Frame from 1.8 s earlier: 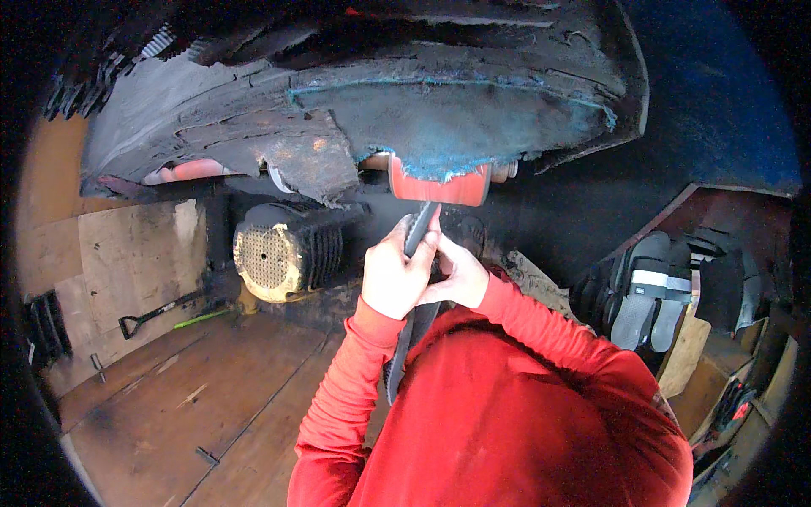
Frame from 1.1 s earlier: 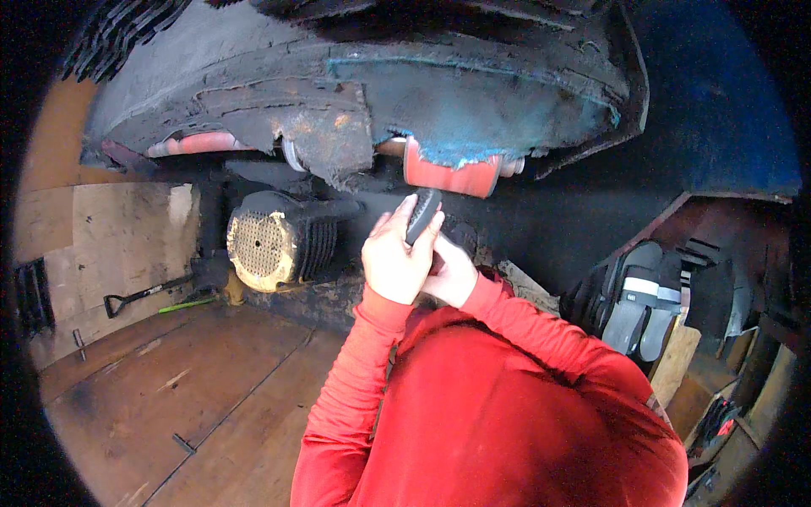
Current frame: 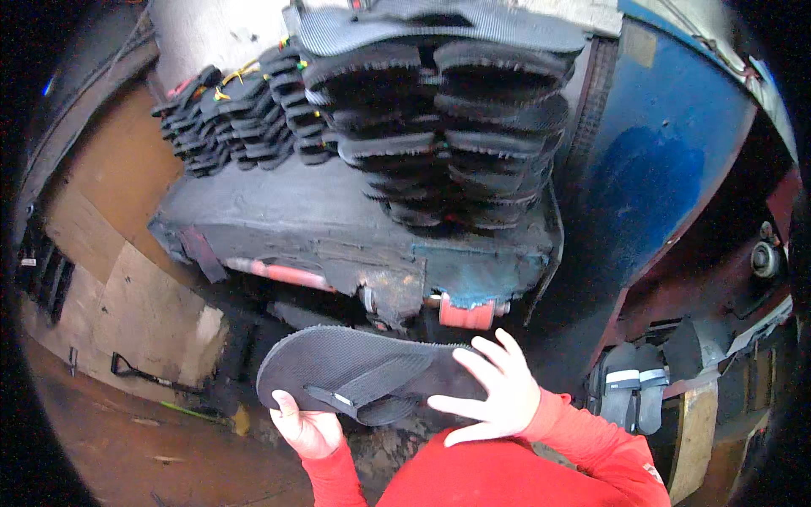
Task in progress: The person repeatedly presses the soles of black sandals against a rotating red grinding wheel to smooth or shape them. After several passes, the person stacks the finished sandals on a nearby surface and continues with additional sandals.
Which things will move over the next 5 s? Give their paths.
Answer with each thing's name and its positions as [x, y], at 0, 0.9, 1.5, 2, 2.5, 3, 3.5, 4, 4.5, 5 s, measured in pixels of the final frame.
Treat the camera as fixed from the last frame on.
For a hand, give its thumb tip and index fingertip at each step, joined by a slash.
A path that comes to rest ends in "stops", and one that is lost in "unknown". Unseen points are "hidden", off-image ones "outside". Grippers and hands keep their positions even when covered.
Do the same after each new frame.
black flip-flop: [374, 376] [445, 31] [439, 40] [449, 33] [469, 28] [478, 22] [471, 33] [452, 42] [509, 42] [493, 36]
stack of black flip-flops: [441, 120] [441, 120] [441, 120] [447, 118] [471, 125] [474, 126] [462, 133] [448, 135] [469, 139] [481, 127]
left hand: [278, 394]/[279, 364] [284, 426]/[297, 414] [220, 147]/[266, 128] [314, 18]/[353, 20] [296, 127]/[328, 134] [369, 143]/[392, 157] [377, 137]/[402, 143] [376, 118]/[400, 127] [370, 111]/[395, 119] [377, 127]/[405, 131]
right hand: [454, 431]/[434, 396] [508, 29]/[478, 18] outside [594, 32]/[551, 35] [592, 123]/[577, 128] [564, 149]/[533, 153] [550, 155]/[523, 163] [541, 144]/[516, 155] [555, 160]/[533, 161] [558, 164]/[534, 169]

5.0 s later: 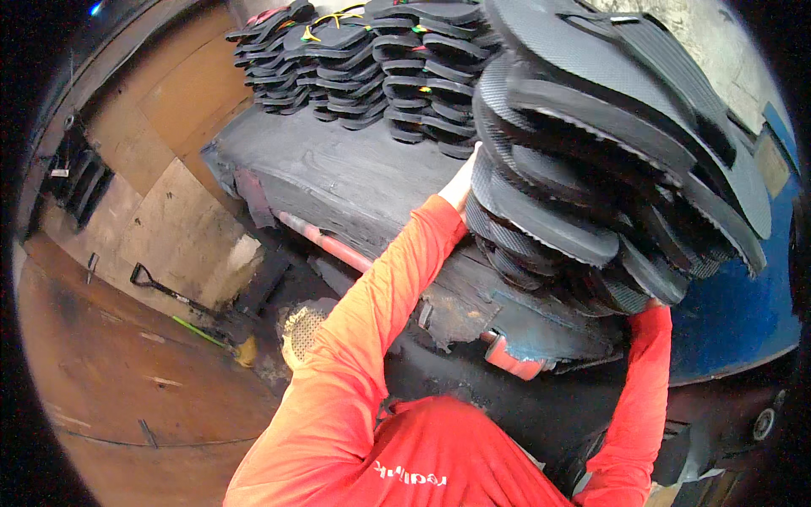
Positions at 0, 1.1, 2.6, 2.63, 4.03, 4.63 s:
black flip-flop: [646, 82] [311, 31] [251, 34] [251, 34] [305, 24] hidden
stack of black flip-flops: [602, 177] [313, 128] [276, 93] [276, 93] [309, 104] [281, 93]
left hand: [493, 134]/[519, 146] [237, 144]/[269, 143] [229, 148]/[212, 149] [231, 147]/[214, 150] [272, 183]/[288, 186] [262, 260]/[290, 235]
right hand: [656, 245]/[631, 237] [405, 136]/[372, 155] [373, 237]/[368, 232] [372, 235]/[367, 231] [384, 129]/[388, 113] [390, 361]/[382, 342]

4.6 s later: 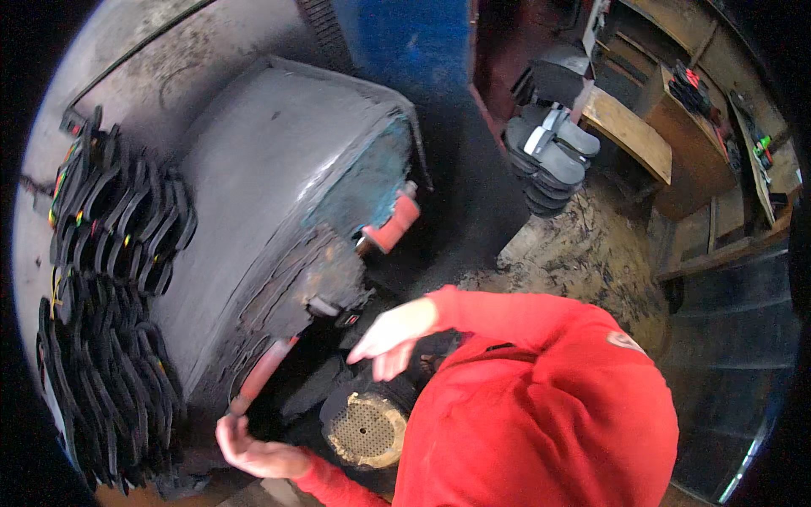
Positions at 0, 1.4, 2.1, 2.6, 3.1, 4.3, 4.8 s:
stack of black slide sandals: [549, 155] [544, 163] [541, 169] [563, 189] [541, 253] [375, 433] [370, 438]
black slide sandal with white stripe: [545, 152] [516, 174] [518, 190] [551, 206] [532, 275] [386, 458] [371, 470]
left hand: [241, 459]/[224, 425] [493, 226]/[501, 234] [487, 227]/[494, 230] [496, 238]/[502, 237] [476, 335]/[479, 321] [415, 451]/[421, 435] [400, 454]/[406, 440]
right hand: [371, 347]/[353, 354] [533, 175]/[526, 184] [555, 166]/[550, 175] [568, 174]/[563, 185] [526, 215]/[525, 232] [385, 346]/[403, 352] [398, 381]/[407, 373]

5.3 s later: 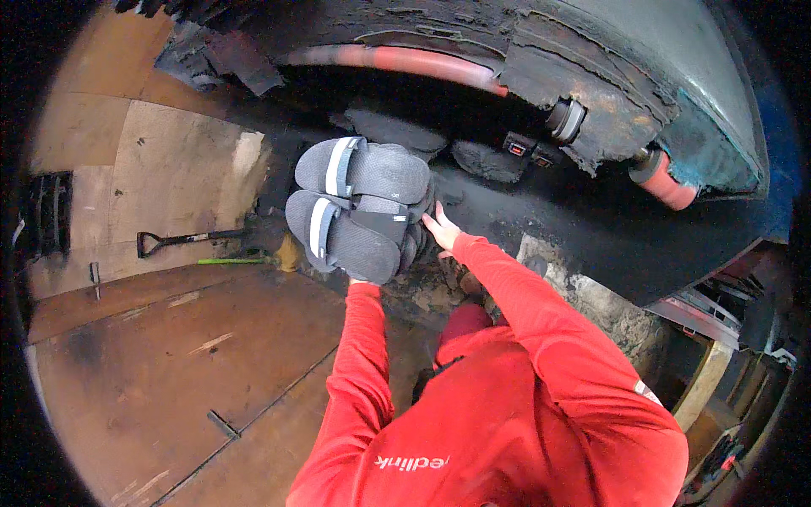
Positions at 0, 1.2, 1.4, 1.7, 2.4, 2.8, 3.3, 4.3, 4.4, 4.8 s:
black slide sandal with white stripe: [340, 236] [502, 265] [588, 237] [615, 213] [614, 205] [619, 230] [599, 222] [627, 255] [627, 248] [620, 253]
left hand: [351, 245]/[364, 244] [511, 249]/[507, 231] [582, 228]/[576, 214] [621, 218]/[607, 207] [633, 210]/[618, 196] [606, 244]/[611, 214] [627, 221]/[619, 196] [656, 279]/[668, 234] [655, 267]/[657, 223] [612, 297]/[618, 260]
right hand: [421, 220]/[437, 203] [552, 282]/[563, 234] [562, 265]/[592, 218] [587, 238]/[606, 209] [590, 234]/[605, 202] [612, 245]/[611, 214] [599, 204]/[588, 189] [618, 235]/[600, 197] [621, 224]/[603, 195] [623, 234]/[612, 197]

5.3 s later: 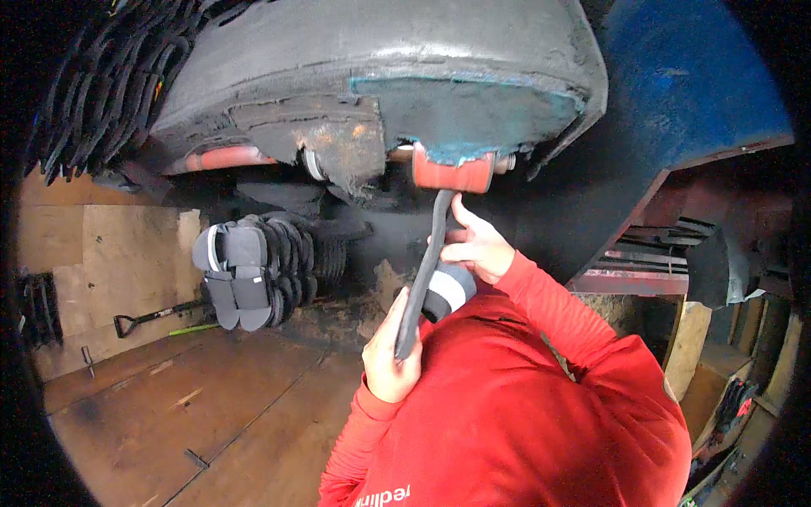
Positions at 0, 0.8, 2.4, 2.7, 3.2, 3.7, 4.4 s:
black slide sandal with white stripe: [431, 275] [438, 274] [441, 223] [430, 221] [445, 226] [422, 248] [431, 264]
left hand: [410, 327]/[399, 295] [453, 207]/[428, 220] [429, 239]/[418, 215] [430, 222]/[421, 203] [438, 219]/[432, 201] [417, 263]/[404, 235] [411, 318]/[399, 286]
right hand: [442, 248]/[450, 198] [438, 256]/[425, 216] [481, 218]/[471, 205] [449, 206]/[434, 205] [463, 214]/[446, 218] [446, 223]/[430, 218] [451, 231]/[452, 202]

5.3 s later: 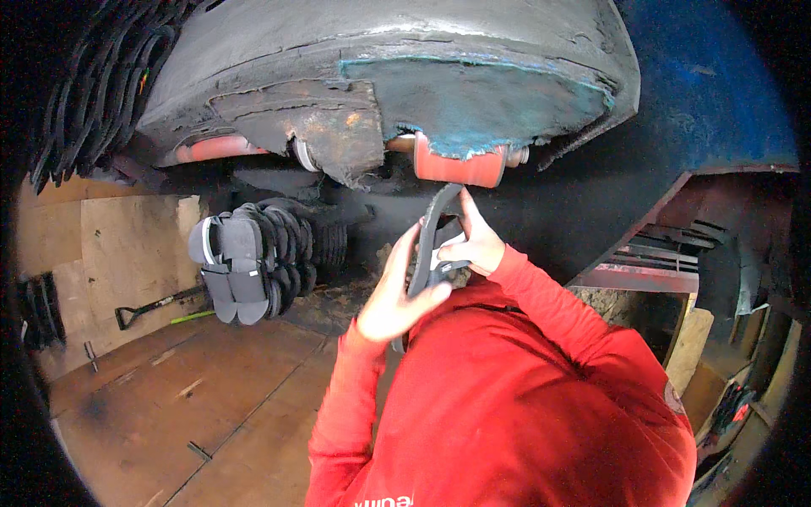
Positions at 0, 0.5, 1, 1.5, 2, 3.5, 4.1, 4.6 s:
black slide sandal with white stripe: [431, 253] [440, 246] [448, 257] [438, 254] [446, 253] [446, 215] [452, 216] [375, 300]
left hand: [440, 292]/[411, 235] [463, 235]/[449, 189] [456, 299]/[434, 233] [462, 241]/[438, 193] [454, 268]/[438, 214] [459, 210]/[440, 197] [462, 208]/[447, 192] [356, 289]/[349, 260]
right hand: [442, 244]/[455, 184] [458, 206]/[448, 195] [452, 261]/[457, 198] [449, 227]/[442, 202] [449, 261]/[458, 200] [434, 257]/[439, 211] [454, 255]/[453, 219] [437, 298]/[432, 261]

